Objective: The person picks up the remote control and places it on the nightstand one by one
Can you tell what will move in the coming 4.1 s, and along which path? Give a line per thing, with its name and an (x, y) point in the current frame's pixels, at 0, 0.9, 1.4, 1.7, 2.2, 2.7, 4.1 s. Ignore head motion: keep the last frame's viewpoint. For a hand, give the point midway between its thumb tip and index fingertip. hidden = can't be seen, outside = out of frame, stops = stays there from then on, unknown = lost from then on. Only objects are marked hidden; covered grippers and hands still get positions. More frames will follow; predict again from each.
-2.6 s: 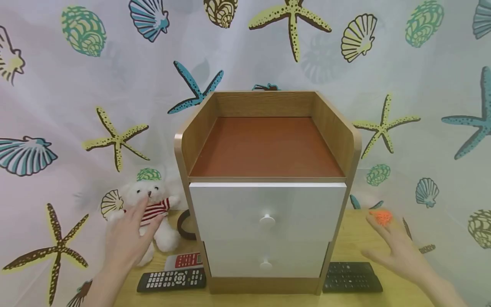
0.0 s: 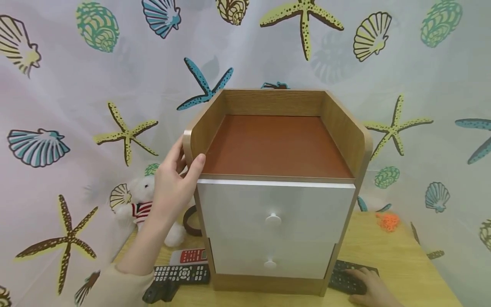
long black remote control: (354, 285) (354, 285) (355, 284) (356, 284) (355, 287) (364, 292) (335, 262)
left hand: (189, 145) (193, 155) (193, 158) stops
right hand: (324, 272) (323, 271) (326, 272) (326, 271) (328, 276) (337, 277) (311, 252)

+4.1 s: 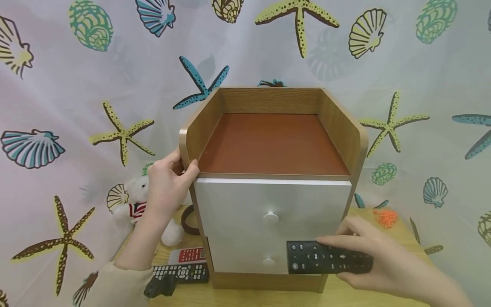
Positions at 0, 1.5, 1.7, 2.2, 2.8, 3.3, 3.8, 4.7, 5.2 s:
long black remote control: (331, 258) (273, 152) (273, 149) (271, 143) (271, 145) (271, 140) stops
right hand: (308, 249) (249, 153) (248, 151) (245, 146) (246, 145) (249, 141) (248, 127) (286, 128) (348, 143)

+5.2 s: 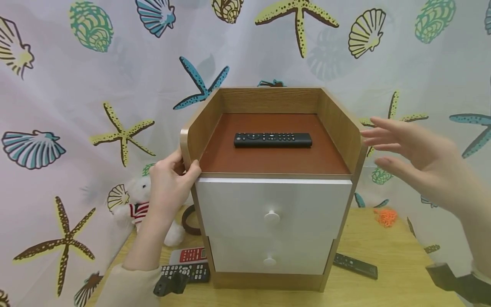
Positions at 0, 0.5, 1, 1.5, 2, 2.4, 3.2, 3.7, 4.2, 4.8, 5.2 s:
right hand: (348, 143) (369, 179) (349, 212) (332, 232) (323, 244) (318, 248) (316, 249) (316, 251) (319, 248) (325, 249) (332, 250)

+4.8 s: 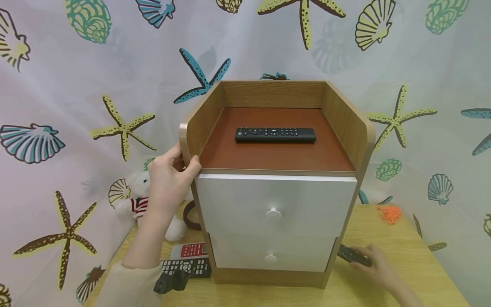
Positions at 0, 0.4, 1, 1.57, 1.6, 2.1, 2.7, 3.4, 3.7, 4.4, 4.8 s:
slim black remote with a green button: (358, 258) (366, 258) (378, 265) (363, 256) (362, 254) (327, 220) (286, 148) (276, 142) (275, 146) (275, 142) (276, 140)
right hand: (327, 245) (335, 247) (344, 252) (330, 245) (328, 244) (296, 217) (260, 152) (247, 144) (246, 146) (245, 143) (247, 141)

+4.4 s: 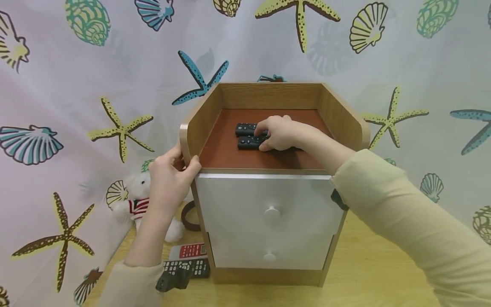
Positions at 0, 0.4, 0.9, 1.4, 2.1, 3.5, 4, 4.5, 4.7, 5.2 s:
left hand: (190, 153) (191, 153) (191, 153) (190, 154) (190, 154) (190, 153) (190, 151) (171, 185) (169, 207) (176, 244)
right hand: (244, 144) (245, 142) (246, 131) (266, 117) (336, 121) (325, 148) (325, 150) stops

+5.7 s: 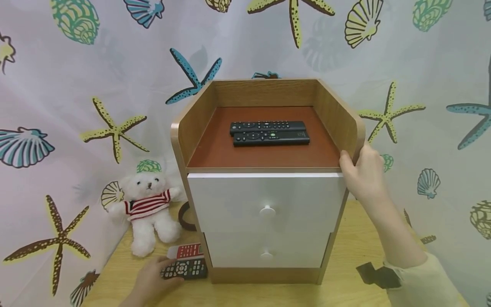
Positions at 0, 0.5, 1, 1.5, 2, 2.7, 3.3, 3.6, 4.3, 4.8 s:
black remote with white and colored buttons: (176, 270) (175, 274) (176, 274) (176, 276) (174, 278) (153, 273) (143, 274) (150, 274) (183, 266) (236, 224)
left hand: (176, 258) (180, 262) (181, 260) (182, 261) (179, 263) (157, 259) (152, 256) (159, 254) (202, 238) (236, 208)

